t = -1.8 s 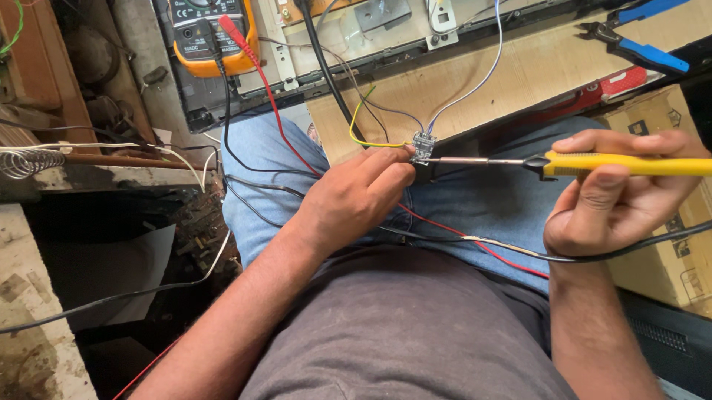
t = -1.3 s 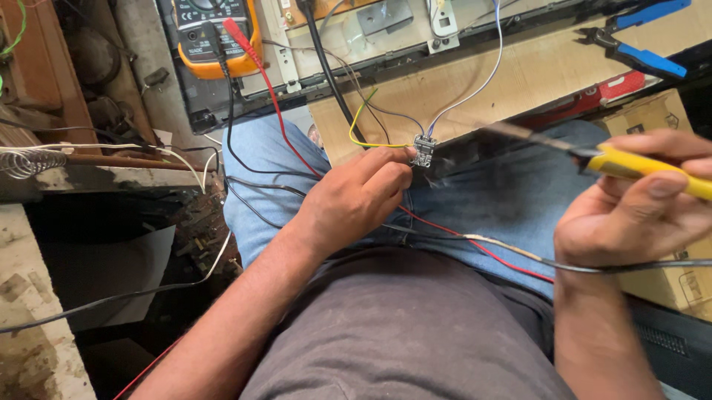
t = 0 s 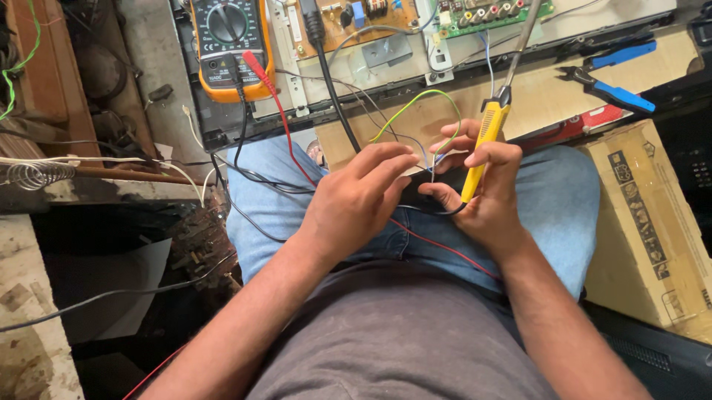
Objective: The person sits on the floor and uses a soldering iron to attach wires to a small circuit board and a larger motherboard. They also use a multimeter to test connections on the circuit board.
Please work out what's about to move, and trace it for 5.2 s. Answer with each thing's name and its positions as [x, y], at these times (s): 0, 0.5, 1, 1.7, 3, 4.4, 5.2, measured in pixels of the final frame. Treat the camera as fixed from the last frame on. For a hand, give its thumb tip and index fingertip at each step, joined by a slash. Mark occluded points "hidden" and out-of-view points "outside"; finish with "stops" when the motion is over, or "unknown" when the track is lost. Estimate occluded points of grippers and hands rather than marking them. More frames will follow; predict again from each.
yellow soldering iron: [493, 117] [496, 116] [498, 116] [498, 115] [497, 115] [487, 126] [644, 196]
thin brown wire: [370, 102] [365, 112] [356, 117] [347, 103] [364, 100] [369, 117] [375, 112]
left hand: [407, 183]/[415, 158] [417, 178]/[421, 166] [420, 166]/[421, 158] [421, 169]/[430, 154] [422, 167]/[429, 157] [389, 157]/[389, 151] [422, 198]/[431, 185]
right hand: [420, 190]/[470, 158] [426, 183]/[473, 153] [426, 183]/[474, 153] [428, 185]/[475, 150] [427, 182]/[475, 150] [426, 211]/[459, 156] [671, 234]/[651, 194]

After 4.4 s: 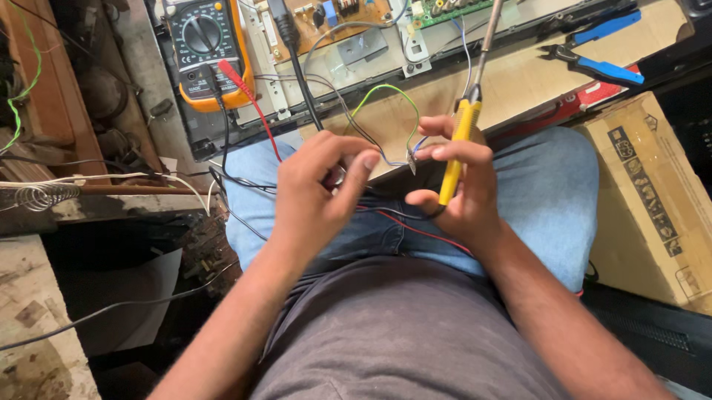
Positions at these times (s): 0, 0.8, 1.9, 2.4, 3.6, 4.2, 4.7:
yellow soldering iron: [467, 117] [636, 177] [523, 162] stops
small red spool of solder wire: [335, 178] hidden [390, 198] [394, 203] [391, 198] [364, 190] hidden
left hand: [370, 155]/[370, 149] [408, 194]/[415, 180] [408, 180]/[403, 179] [410, 183]/[401, 190] [400, 189]/[404, 174] [380, 167]/[389, 147] [396, 175]/[406, 144]
right hand: [412, 207]/[442, 149] [665, 215]/[645, 174] [556, 157]/[558, 149] [556, 159]/[557, 151] [551, 161]/[553, 151] stops

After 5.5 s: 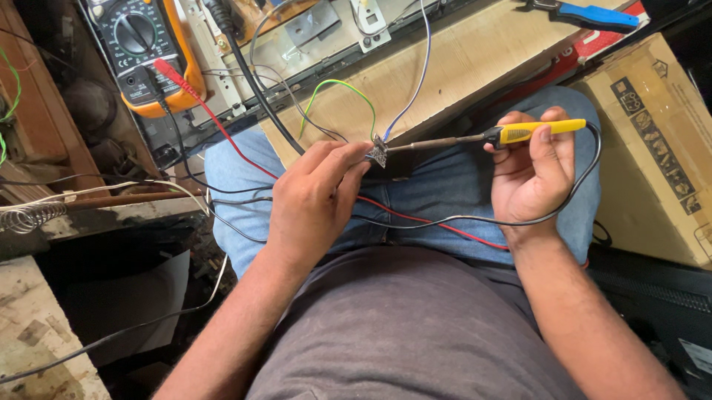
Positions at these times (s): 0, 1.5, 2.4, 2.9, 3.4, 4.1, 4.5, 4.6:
yellow soldering iron: [512, 133] [577, 155] [376, 128] [117, 273] outside outside [225, 246] [303, 225]
small circuit board with wires: [378, 151] [357, 200] stops
left hand: [364, 165]/[366, 146] [333, 254]/[331, 235] [15, 315]/outside [135, 328]/[70, 303] outside outside [202, 395]/outside [295, 386]/[327, 383]
right hand: [547, 127]/[546, 116] [613, 180]/[614, 158] [406, 220]/[400, 135] [228, 311]/[186, 281] [420, 80]/[407, 57] [312, 181]/[282, 148] [289, 289]/[273, 258] [355, 288]/[359, 228]

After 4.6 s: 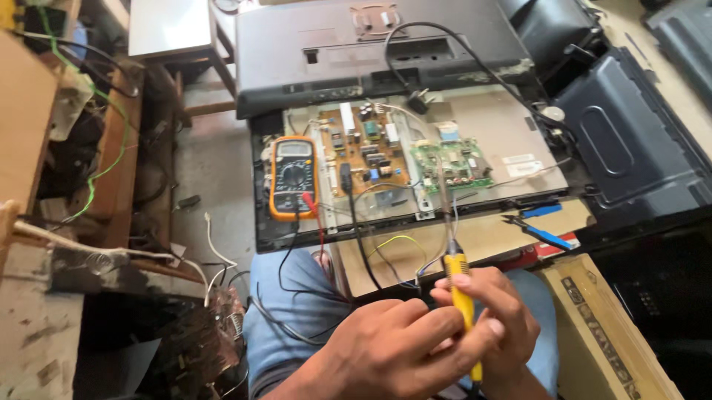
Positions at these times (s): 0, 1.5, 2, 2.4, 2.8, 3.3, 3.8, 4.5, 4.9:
yellow soldering iron: [456, 267] [484, 208] [494, 220] [484, 213] [520, 237] [507, 247] [509, 244] stops
small grey rectangular plate: [389, 197] hidden [391, 191] [438, 209] [482, 233] [473, 242] [478, 237] stops
left hand: [460, 336]/[499, 319] [397, 203]/[382, 197] [381, 211]/[366, 196] [418, 228]/[408, 207] [409, 208]/[399, 201] [456, 219]/[458, 208] [455, 232]/[459, 231] [461, 234]/[459, 232] [464, 233]/[460, 231]
right hand: [455, 313]/[469, 278] [453, 235]/[472, 222] [462, 246]/[483, 235] [446, 244]/[476, 231] [475, 251]/[506, 247] [466, 254]/[493, 251] [466, 253]/[496, 251] [471, 249]/[498, 249] [471, 249]/[498, 248]

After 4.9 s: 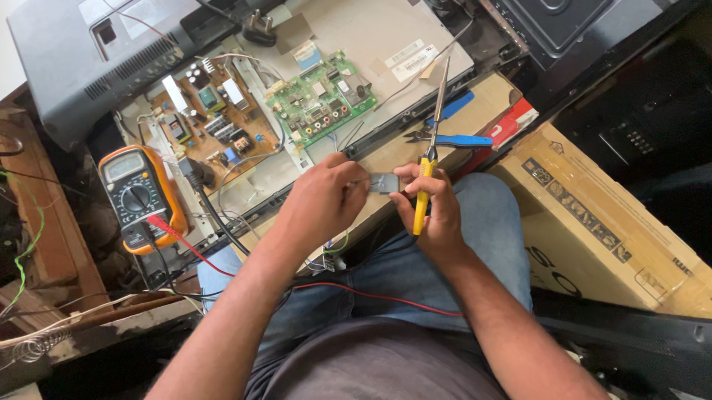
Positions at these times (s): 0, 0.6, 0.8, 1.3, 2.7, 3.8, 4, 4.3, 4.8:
yellow soldering iron: [427, 169] [427, 170] [427, 170] [427, 170] [447, 180] [439, 263] stops
small red spool of solder wire: hidden hidden hidden hidden [307, 191] [323, 191] stops
left hand: [364, 186]/[362, 184] [363, 186]/[368, 178] [363, 195]/[369, 187] [363, 193]/[372, 185] [341, 177]/[340, 168] [354, 183]/[354, 174] [355, 184]/[356, 175] [358, 184]/[360, 176] [360, 184]/[363, 176]
right hand: [389, 195]/[411, 185] [391, 195]/[412, 187] [391, 197]/[413, 188] [391, 196]/[413, 187] [436, 209]/[433, 162] [431, 270]/[446, 263] [428, 270]/[444, 261] [430, 268]/[443, 260] [433, 267]/[447, 259]

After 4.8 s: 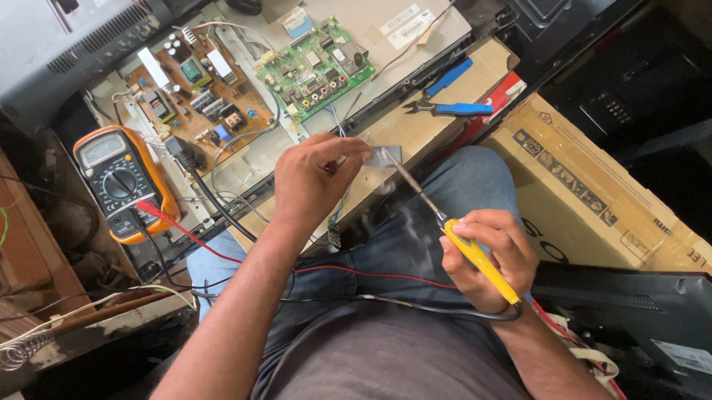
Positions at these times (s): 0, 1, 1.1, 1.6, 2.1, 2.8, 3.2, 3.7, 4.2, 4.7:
yellow soldering iron: [454, 230] [454, 218] [451, 217] [449, 219] [449, 217] [483, 196] [470, 195] [454, 188] [434, 179] [431, 184]
small red spool of solder wire: [330, 167] [325, 174] [324, 172] [324, 172] [325, 171] [325, 171] [289, 173] [267, 159] [283, 166] [277, 162]
left hand: [364, 157]/[367, 149] [361, 163]/[362, 148] [361, 162]/[364, 149] [361, 162]/[364, 151] [362, 163]/[366, 150] [362, 161]/[362, 150] [326, 159]/[312, 136] [286, 147]/[289, 136] [304, 151]/[297, 148] [299, 147]/[290, 147]
right hand: [446, 237]/[461, 227] [446, 233]/[462, 216] [447, 231]/[458, 216] [442, 233]/[455, 216] [443, 232]/[455, 216] [496, 205]/[494, 187] [488, 199]/[471, 190] [478, 197]/[458, 179] [453, 188]/[436, 170] [453, 191]/[433, 173]

